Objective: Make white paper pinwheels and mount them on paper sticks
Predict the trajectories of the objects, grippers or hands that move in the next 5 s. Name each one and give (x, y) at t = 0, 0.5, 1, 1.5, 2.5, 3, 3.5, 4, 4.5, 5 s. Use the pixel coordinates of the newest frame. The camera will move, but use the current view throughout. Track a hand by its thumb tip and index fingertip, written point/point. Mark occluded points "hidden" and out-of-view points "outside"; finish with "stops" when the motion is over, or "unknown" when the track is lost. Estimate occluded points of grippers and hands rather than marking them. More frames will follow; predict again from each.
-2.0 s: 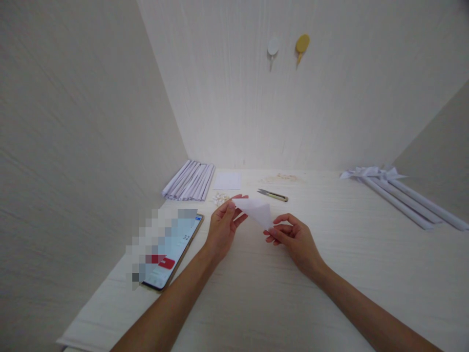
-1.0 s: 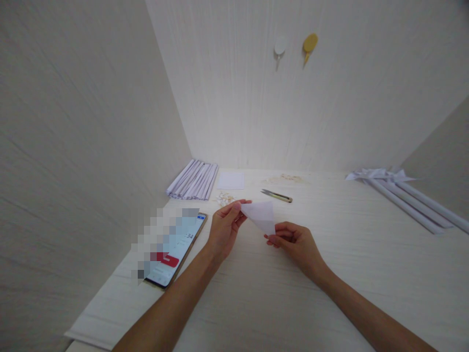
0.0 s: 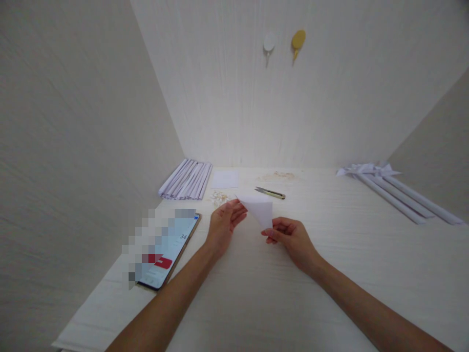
white paper square: (260, 210) (260, 215) (258, 222) (263, 232) (260, 239) (259, 238) (258, 239) (258, 242) (259, 238) (263, 228)
left hand: (230, 201)/(238, 203) (257, 217)/(260, 215) (258, 218)/(258, 217) (264, 225)/(265, 224) (252, 214)/(253, 214) (249, 212)/(251, 211) (247, 212)/(249, 214) (243, 212)/(244, 220) (251, 215)/(249, 226) (259, 220)/(257, 231)
right hand: (263, 232)/(264, 230) (257, 243)/(259, 242) (262, 232)/(267, 232) (265, 228)/(269, 235) (262, 233)/(266, 241) (262, 234)/(266, 242) (260, 234)/(267, 244) (259, 236)/(266, 246) (262, 232)/(266, 241) (267, 225)/(271, 235)

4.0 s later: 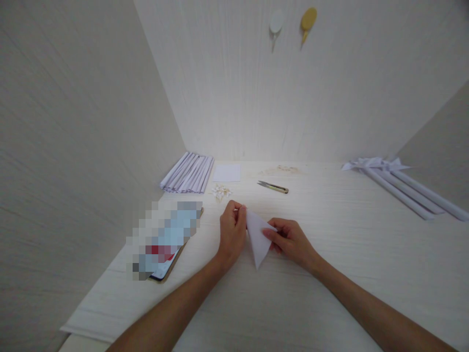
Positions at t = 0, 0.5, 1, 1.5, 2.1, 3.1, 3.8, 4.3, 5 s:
white paper square: (259, 236) (261, 232) (265, 222) (271, 212) (276, 208) (278, 207) (271, 215) (277, 208) (274, 209)
left hand: (245, 206)/(245, 213) (252, 209)/(251, 219) (261, 214)/(258, 225) (267, 218)/(267, 229) (271, 220)/(269, 232) (271, 221)/(266, 235) (268, 218)/(264, 232) (269, 222)/(265, 234) (267, 221)/(259, 237)
right hand: (260, 230)/(268, 240) (264, 226)/(268, 234) (269, 219)/(273, 229) (277, 212)/(279, 222) (281, 210)/(282, 219) (282, 209)/(283, 217) (277, 214)/(281, 226) (282, 210)/(284, 219) (279, 212)/(281, 220)

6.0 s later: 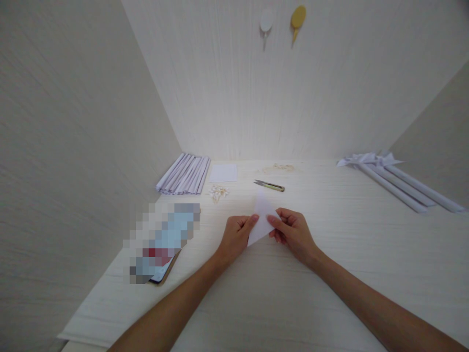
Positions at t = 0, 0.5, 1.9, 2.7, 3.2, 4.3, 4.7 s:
white paper square: (262, 218) (257, 226) (255, 236) (254, 239) (255, 236) (257, 225) (256, 225)
left hand: (258, 213)/(253, 234) (258, 213)/(253, 230) (248, 206)/(245, 225) (244, 203)/(238, 223) (243, 201)/(242, 213) (251, 208)/(247, 221) (253, 209)/(250, 222)
right hand: (267, 216)/(270, 225) (262, 221)/(267, 229) (257, 232)/(266, 241) (256, 235)/(264, 242) (258, 231)/(266, 239) (262, 222)/(267, 230) (262, 222)/(266, 230)

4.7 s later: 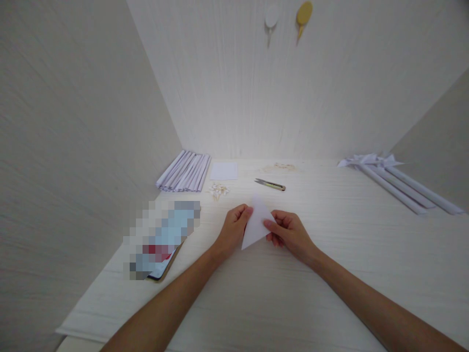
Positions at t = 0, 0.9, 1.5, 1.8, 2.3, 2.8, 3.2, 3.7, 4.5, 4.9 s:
white paper square: (257, 223) (267, 209) (268, 208) (271, 204) (270, 199) (252, 207) (246, 203) (241, 199) (237, 192) (243, 193)
thread snips: (271, 185) (271, 185) (271, 185) (271, 185) (271, 185) (271, 185) (271, 185) (263, 182) (269, 216) (268, 212)
left hand: (254, 207)/(251, 221) (253, 206)/(250, 222) (257, 212)/(246, 233) (254, 208)/(252, 226) (246, 201)/(245, 221) (249, 204)/(247, 207) (240, 202)/(238, 198) (244, 205)/(239, 204) (238, 201)/(234, 197) (242, 200)/(240, 203)
right hand: (263, 221)/(266, 229) (270, 211)/(275, 220) (270, 210)/(276, 220) (273, 208)/(279, 218) (273, 209)/(275, 214) (259, 223)/(265, 232) (276, 197)/(273, 197) (270, 186)/(265, 189) (268, 210)/(260, 216) (267, 214)/(267, 227)

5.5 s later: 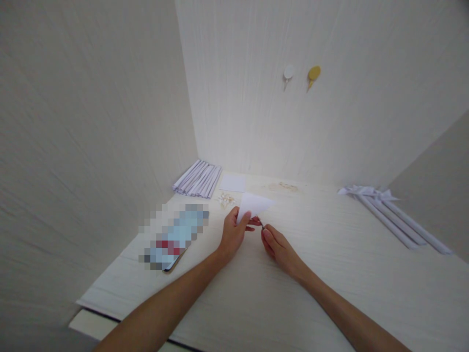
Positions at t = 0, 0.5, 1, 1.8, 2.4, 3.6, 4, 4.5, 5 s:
white paper square: (252, 204) (252, 204) (252, 204) (253, 204) (252, 204) (251, 205) (248, 204) (252, 206) (266, 220)
thread snips: (263, 228) (263, 226) (262, 227) (263, 228) (263, 227) (263, 227) (268, 223) (278, 219) (290, 219)
left hand: (252, 211)/(251, 214) (252, 210)/(250, 215) (252, 211)/(250, 215) (252, 211)/(250, 215) (253, 213)/(254, 216) (254, 213)/(254, 217) (251, 211)/(251, 212) (255, 216)/(255, 217) (270, 230)/(269, 231)
right hand: (262, 230)/(265, 242) (262, 229)/(266, 243) (261, 229)/(265, 243) (263, 228)/(266, 244) (263, 228)/(266, 244) (262, 228)/(266, 243) (268, 225)/(268, 241) (276, 219)/(272, 229) (274, 219)/(283, 233)

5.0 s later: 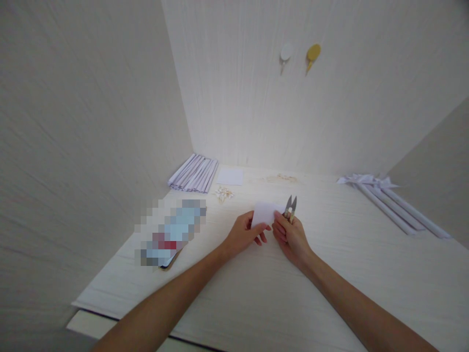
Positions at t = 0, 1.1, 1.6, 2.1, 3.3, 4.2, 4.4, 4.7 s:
left hand: (269, 223)/(268, 224) (262, 215)/(265, 221) (259, 214)/(258, 213) (261, 217)/(256, 210) (260, 219)/(254, 209) (255, 222)/(252, 210) (254, 220)/(251, 209) (251, 218)/(249, 209)
right hand: (273, 211)/(282, 225) (285, 208)/(281, 220) (282, 213)/(282, 219) (279, 209)/(282, 222) (277, 211)/(281, 221) (284, 208)/(287, 222) stops

